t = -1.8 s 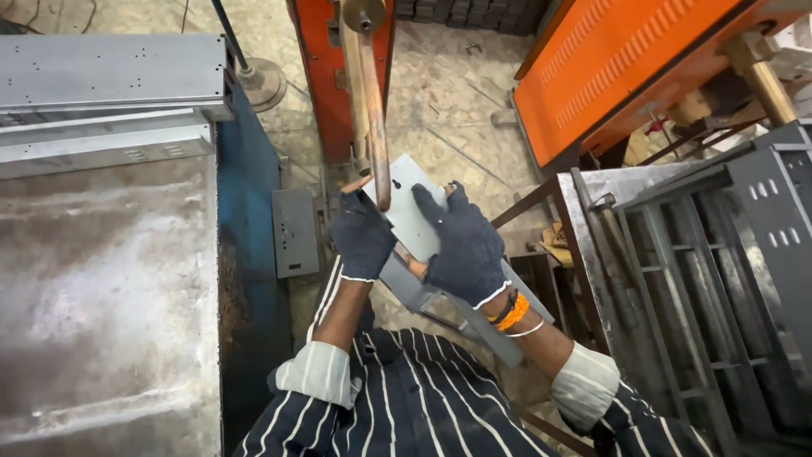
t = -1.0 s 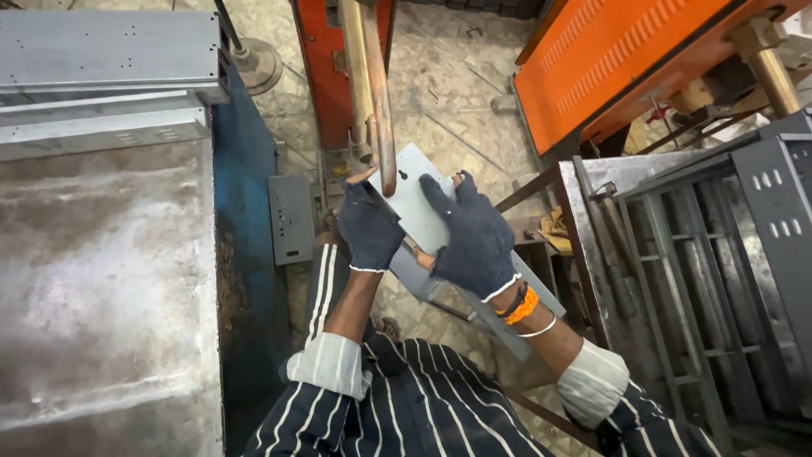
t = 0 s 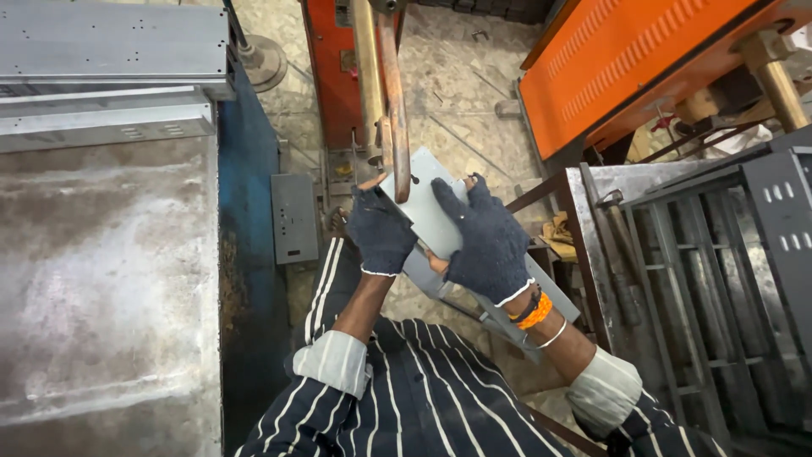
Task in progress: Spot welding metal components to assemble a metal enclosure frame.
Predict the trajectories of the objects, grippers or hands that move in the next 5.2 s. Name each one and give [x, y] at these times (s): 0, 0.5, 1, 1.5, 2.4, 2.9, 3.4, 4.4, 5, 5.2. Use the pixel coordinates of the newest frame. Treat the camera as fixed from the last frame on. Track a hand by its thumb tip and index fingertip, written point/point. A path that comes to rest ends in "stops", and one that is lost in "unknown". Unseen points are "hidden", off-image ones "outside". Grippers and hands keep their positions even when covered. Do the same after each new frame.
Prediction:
grey sheet-metal enclosure frame: [466, 254] [465, 254] [463, 255] [466, 253] [473, 238] [483, 219] [485, 238] [462, 295] [491, 335] [489, 331]
small flat metal strip: hidden hidden hidden hidden [397, 206] [401, 213] [404, 213] [402, 238] [387, 241] [343, 215]
left hand: [393, 197]/[384, 180] [389, 194]/[385, 177] [383, 190]/[383, 176] [391, 194]/[385, 176] [415, 216]/[385, 166] [426, 215]/[379, 180] [424, 226]/[379, 175] [416, 254]/[400, 193] [379, 273]/[371, 256] [338, 239]/[345, 245]
right hand: [434, 261]/[437, 182] [433, 260]/[438, 184] [434, 262]/[438, 185] [433, 256]/[439, 181] [438, 244]/[442, 172] [463, 240]/[433, 170] [457, 250]/[439, 184] [426, 279]/[468, 203] [454, 341]/[500, 259] [517, 365]/[597, 273]

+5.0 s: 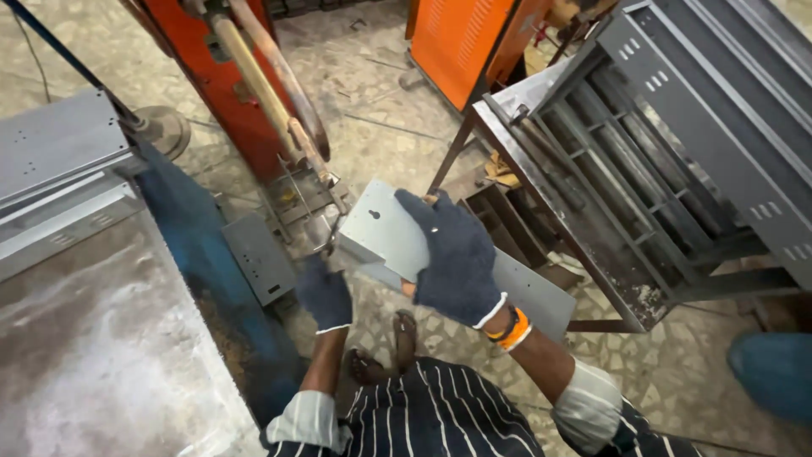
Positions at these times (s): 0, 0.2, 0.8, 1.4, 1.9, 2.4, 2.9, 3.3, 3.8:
grey sheet-metal enclosure frame: [444, 269] [434, 263] [320, 284] [320, 297] [362, 289] [337, 299] [303, 334] [302, 286] [291, 251]
small flat metal strip: [332, 237] [279, 230] hidden hidden hidden [229, 241] [292, 241] [276, 196] [265, 168]
left hand: [339, 268]/[324, 257] [283, 251]/[294, 255] [356, 241]/[344, 246] [372, 257]/[367, 239] [408, 254]/[402, 234] [205, 256]/[211, 275] [272, 257]/[285, 261] [252, 213]/[270, 227] [244, 177]/[261, 194]
right hand: [405, 282]/[403, 196] [452, 270]/[468, 168] [445, 246]/[446, 198] [403, 282]/[419, 266] [404, 275]/[403, 265] [403, 276]/[414, 266] [379, 264]/[367, 245] [347, 232]/[354, 177] [320, 202]/[332, 147]

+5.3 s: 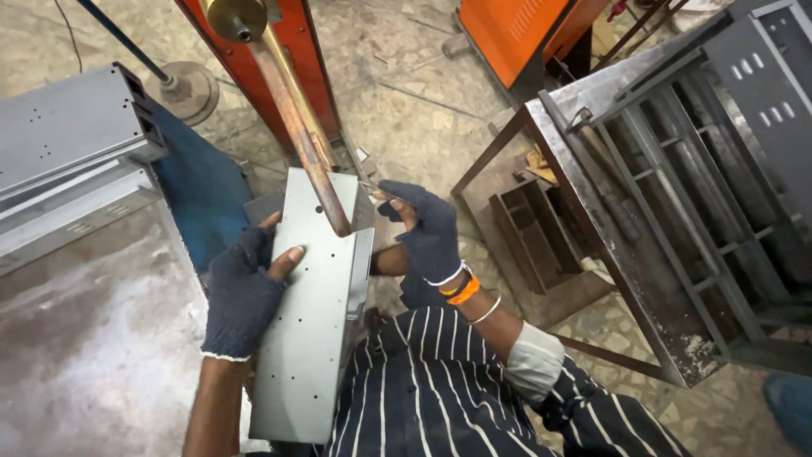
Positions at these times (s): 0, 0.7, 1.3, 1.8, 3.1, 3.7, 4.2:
grey sheet-metal enclosure frame: [311, 305] [316, 305] [317, 305] [314, 309] [315, 324] [322, 323] [321, 322]
left hand: [301, 250]/[281, 214] [303, 243]/[281, 215] [306, 235]/[289, 203] [303, 235]/[291, 203] [302, 250]/[289, 219] [312, 251]/[297, 221] [309, 249]/[294, 223]
right hand: [393, 200]/[385, 185] [365, 175]/[351, 168] [361, 186]/[344, 169] [362, 190]/[347, 174] [359, 203]/[344, 188] [367, 205]/[349, 190] [361, 254]/[359, 189]

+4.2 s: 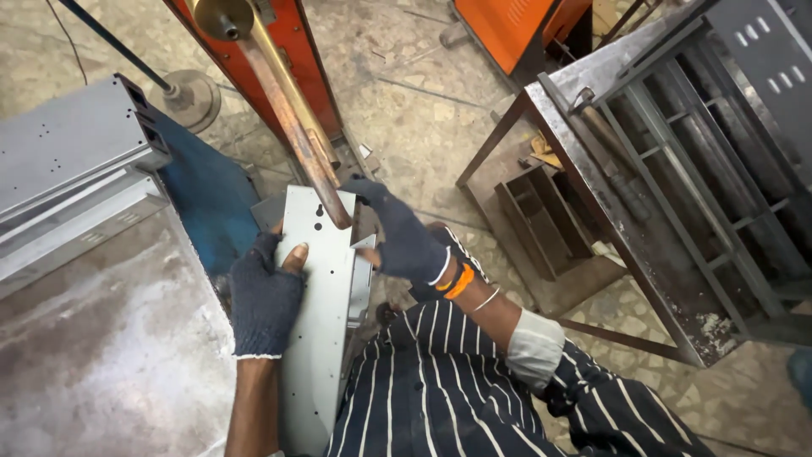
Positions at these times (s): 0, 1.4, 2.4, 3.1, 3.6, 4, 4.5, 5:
grey sheet-metal enclosure frame: [317, 320] [310, 307] [297, 294] [259, 292] [257, 284] [288, 308] [331, 327] [356, 367]
small flat metal strip: hidden hidden hidden hidden hidden [370, 217] [387, 215] [447, 219]
left hand: [301, 248]/[286, 223] [295, 237]/[283, 212] [286, 203]/[280, 197] [273, 211]/[264, 213] [270, 205]/[268, 208] [282, 226]/[280, 237] [304, 245]/[303, 265] [341, 275]/[337, 285]
right hand: [354, 251]/[347, 186] [332, 234]/[341, 172] [365, 218]/[363, 168] [356, 232]/[347, 203] [358, 236]/[367, 182] [374, 239]/[378, 191] [393, 216]/[389, 209] [468, 211]/[469, 208]

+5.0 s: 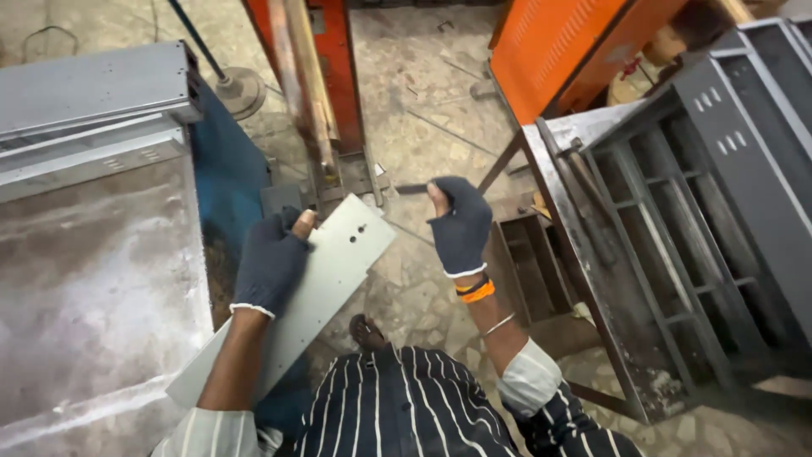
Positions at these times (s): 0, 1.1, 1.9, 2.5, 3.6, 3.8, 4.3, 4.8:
grey sheet-metal enclosure frame: [302, 302] [458, 348] [504, 311] [647, 310] [676, 239] [682, 222] [671, 209] [674, 212]
small flat metal strip: [414, 189] [498, 259] [471, 204] [454, 171] [470, 218] [490, 223] [567, 229] [661, 223]
left hand: [310, 214]/[307, 228] [512, 274]/[500, 285] [558, 240]/[541, 244] [466, 168]/[464, 180] [489, 218]/[482, 231] [508, 229]/[497, 240] [593, 231]/[587, 243] [676, 198]/[691, 231]
right hand: [433, 185]/[436, 185] [593, 333]/[555, 297] [541, 380]/[563, 376] [653, 306]/[704, 329] [669, 189]/[703, 164] [681, 202]/[735, 174] [567, 285]/[633, 261] [576, 289]/[638, 257]

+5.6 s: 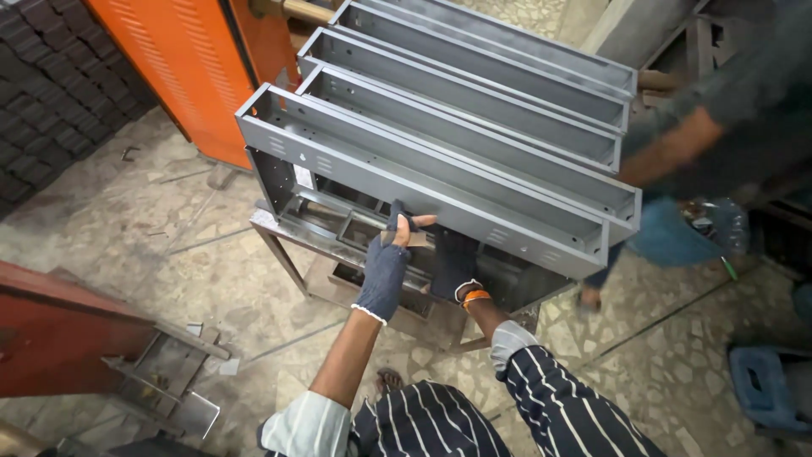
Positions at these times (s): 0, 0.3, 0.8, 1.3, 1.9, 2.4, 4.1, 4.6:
grey sheet-metal enclosure frame: [416, 206] [422, 205] [427, 202] [427, 202] [419, 219] [412, 248] [364, 75] [345, 64]
small flat metal strip: [406, 239] [408, 245] [402, 253] [340, 263] [340, 259] [251, 278] [277, 213] [270, 213]
left hand: [400, 216]/[432, 222] [403, 222]/[431, 228] [400, 234]/[425, 237] [343, 255]/[359, 254] [356, 252]/[372, 256] [258, 264]/[274, 261] [284, 201]/[275, 182] [276, 203]/[273, 185]
right hand: [421, 290]/[441, 221] [419, 284]/[432, 228] [414, 274]/[420, 239] [375, 251]/[370, 258] [394, 205]/[412, 175] [392, 240]/[408, 216] unknown

